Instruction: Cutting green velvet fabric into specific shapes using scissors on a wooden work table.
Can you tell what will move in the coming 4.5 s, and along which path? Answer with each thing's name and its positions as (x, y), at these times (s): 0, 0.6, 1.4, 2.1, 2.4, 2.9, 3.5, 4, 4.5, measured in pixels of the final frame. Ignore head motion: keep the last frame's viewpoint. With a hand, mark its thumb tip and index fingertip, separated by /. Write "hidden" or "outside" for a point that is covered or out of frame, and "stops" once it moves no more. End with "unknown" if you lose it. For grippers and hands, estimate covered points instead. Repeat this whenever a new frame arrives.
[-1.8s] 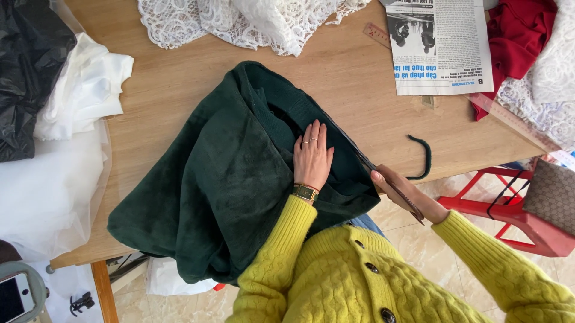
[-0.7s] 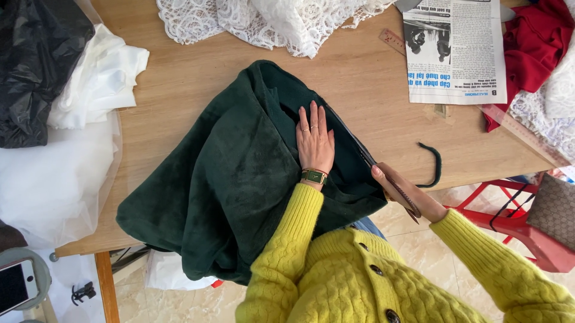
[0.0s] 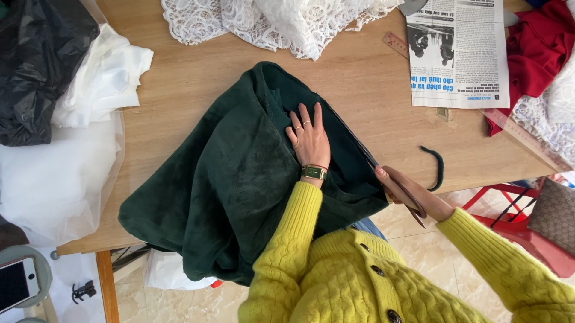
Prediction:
dark green velvet garment: (254, 176) (255, 176) (254, 178) (255, 178) (267, 178) (255, 178) stops
large metal tailor's scissors: (375, 165) (366, 151) (356, 140) (362, 159) (364, 158) (355, 148) (347, 135) (349, 131) (340, 127)
left hand: (319, 126)/(318, 105) (319, 125)/(315, 104) (321, 133)/(314, 110) (303, 104)/(296, 86) (299, 106)/(289, 93) (281, 94)/(277, 90) (277, 93)/(273, 89) stops
right hand: (376, 163)/(381, 185) (365, 155)/(369, 172) (355, 142)/(355, 158) (354, 171)/(369, 180) (354, 176)/(373, 172) (348, 171)/(370, 154) (342, 158)/(354, 143) (347, 156)/(360, 136) (336, 151)/(350, 127)

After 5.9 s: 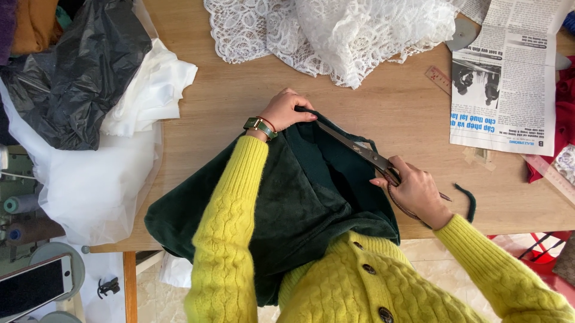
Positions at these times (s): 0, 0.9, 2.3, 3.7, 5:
dark green velvet garment: (283, 201) (280, 199) (291, 199) (295, 195) (291, 201)
large metal tailor's scissors: (377, 161) (363, 153) (397, 177) (395, 166) (383, 154)
left hand: (315, 119)/(312, 114) (301, 106)/(297, 102) (309, 117)/(314, 112) (340, 105)/(333, 102) (343, 110)/(337, 109)
right hand: (372, 184)/(388, 164) (361, 175)/(381, 150) (406, 200)/(391, 206) (396, 189)/(380, 175) (395, 179)/(371, 161)

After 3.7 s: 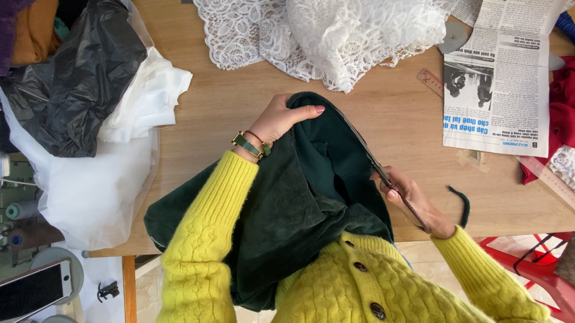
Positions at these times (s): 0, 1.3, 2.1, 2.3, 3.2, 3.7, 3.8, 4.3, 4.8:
dark green velvet garment: (286, 199) (282, 205) (282, 204) (282, 205) (283, 203) (267, 195) (264, 198) (262, 203) (265, 234)
large metal tailor's scissors: (379, 170) (360, 160) (357, 157) (345, 153) (375, 156) (408, 151) (401, 153) (379, 263) (379, 263)
left hand: (328, 110)/(322, 108) (331, 115)/(326, 114) (333, 121)/(327, 118) (332, 121)/(326, 118) (308, 113)/(289, 90) (320, 207)/(311, 206) (327, 209)/(312, 195) (317, 186)/(311, 183) (186, 229)/(174, 216)
right hand: (387, 192)/(372, 178) (383, 183)/(361, 165) (380, 172)/(360, 166) (371, 169)/(347, 158) (380, 175)/(383, 157) (422, 181)/(430, 152) (417, 183)/(423, 150) (312, 119)/(305, 92) (351, 150)/(347, 145)

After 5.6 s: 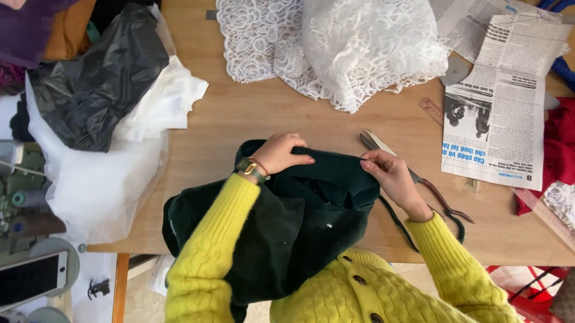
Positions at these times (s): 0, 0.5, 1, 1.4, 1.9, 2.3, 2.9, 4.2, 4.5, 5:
dark green velvet garment: (279, 215) (280, 205) (286, 206) (287, 206) (285, 207) (283, 209) (283, 213) stops
large metal tailor's scissors: (413, 175) (413, 175) (415, 178) (456, 200) (411, 200) (400, 184) (392, 186) (384, 182) (386, 182) (379, 178)
left hand: (313, 160)/(303, 151) (304, 132)/(301, 133) (317, 133)/(316, 130) (315, 132)/(311, 137) (313, 128)/(313, 122) (318, 133)/(316, 118) (324, 136)/(328, 136) (340, 150)/(335, 136) (339, 145)/(333, 133) (343, 143)/(339, 137)
right hand: (362, 162)/(359, 158) (405, 150)/(409, 147) (421, 210)/(431, 180) (433, 223)/(445, 211) (405, 225)/(415, 202) (385, 204)/(393, 182) (400, 201)/(381, 195) (392, 199)/(372, 181) (394, 200)/(372, 181) (387, 198)/(361, 178)

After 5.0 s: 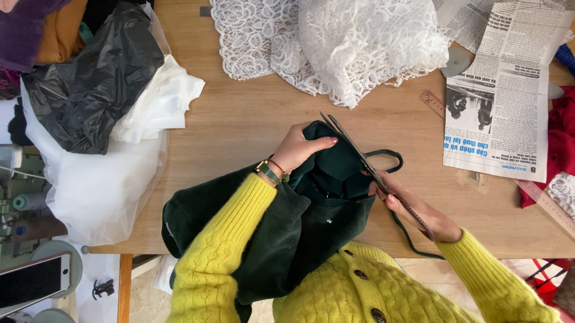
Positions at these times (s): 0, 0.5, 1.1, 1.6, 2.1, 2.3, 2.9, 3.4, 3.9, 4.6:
dark green velvet garment: (282, 215) (282, 215) (284, 216) (283, 217) (278, 216) (278, 214) (281, 213) (277, 218) (278, 218) (272, 226)
large metal tailor's scissors: (376, 176) (375, 175) (373, 173) (371, 173) (377, 178) (378, 178) (379, 186) (372, 179) (372, 178) (360, 174)
left hand: (340, 140)/(336, 133) (341, 143)/(337, 135) (346, 150)/(341, 144) (347, 149)/(340, 145) (305, 158)/(295, 147) (293, 142)/(288, 137) (311, 136)/(312, 127) (327, 145)/(325, 138) (325, 143)/(324, 136) (327, 153)/(326, 142)
right hand: (385, 195)/(360, 174) (378, 192)/(360, 169) (390, 190)/(363, 175) (383, 187)/(358, 172) (390, 189)/(368, 177) (389, 190)/(367, 181) (394, 200)/(369, 193) (385, 196)/(361, 183) (383, 194)/(363, 183) (381, 195)/(355, 179)

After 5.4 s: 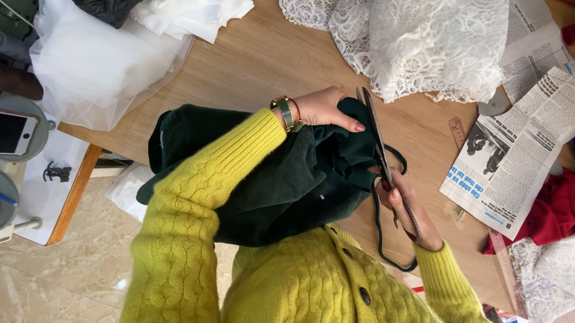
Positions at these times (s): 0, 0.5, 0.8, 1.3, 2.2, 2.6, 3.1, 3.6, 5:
large metal tailor's scissors: (384, 163) (382, 161) (384, 163) (374, 167) (371, 163) (370, 163) (371, 164) (367, 159) (366, 155)
left hand: (369, 134)/(363, 124) (370, 142)/(360, 133) (351, 132)/(347, 114) (311, 112)/(299, 89) (322, 112)/(312, 92) (328, 114)/(318, 85) (335, 122)/(322, 86) (327, 117)/(318, 97) (343, 136)/(336, 112)
right hand: (391, 186)/(371, 173) (391, 181)/(370, 172) (391, 182)/(373, 168) (382, 190)/(364, 173) (383, 189)/(358, 160) (379, 184)/(359, 169) (385, 188)/(358, 165) (379, 187)/(353, 156) (374, 177)/(362, 179)

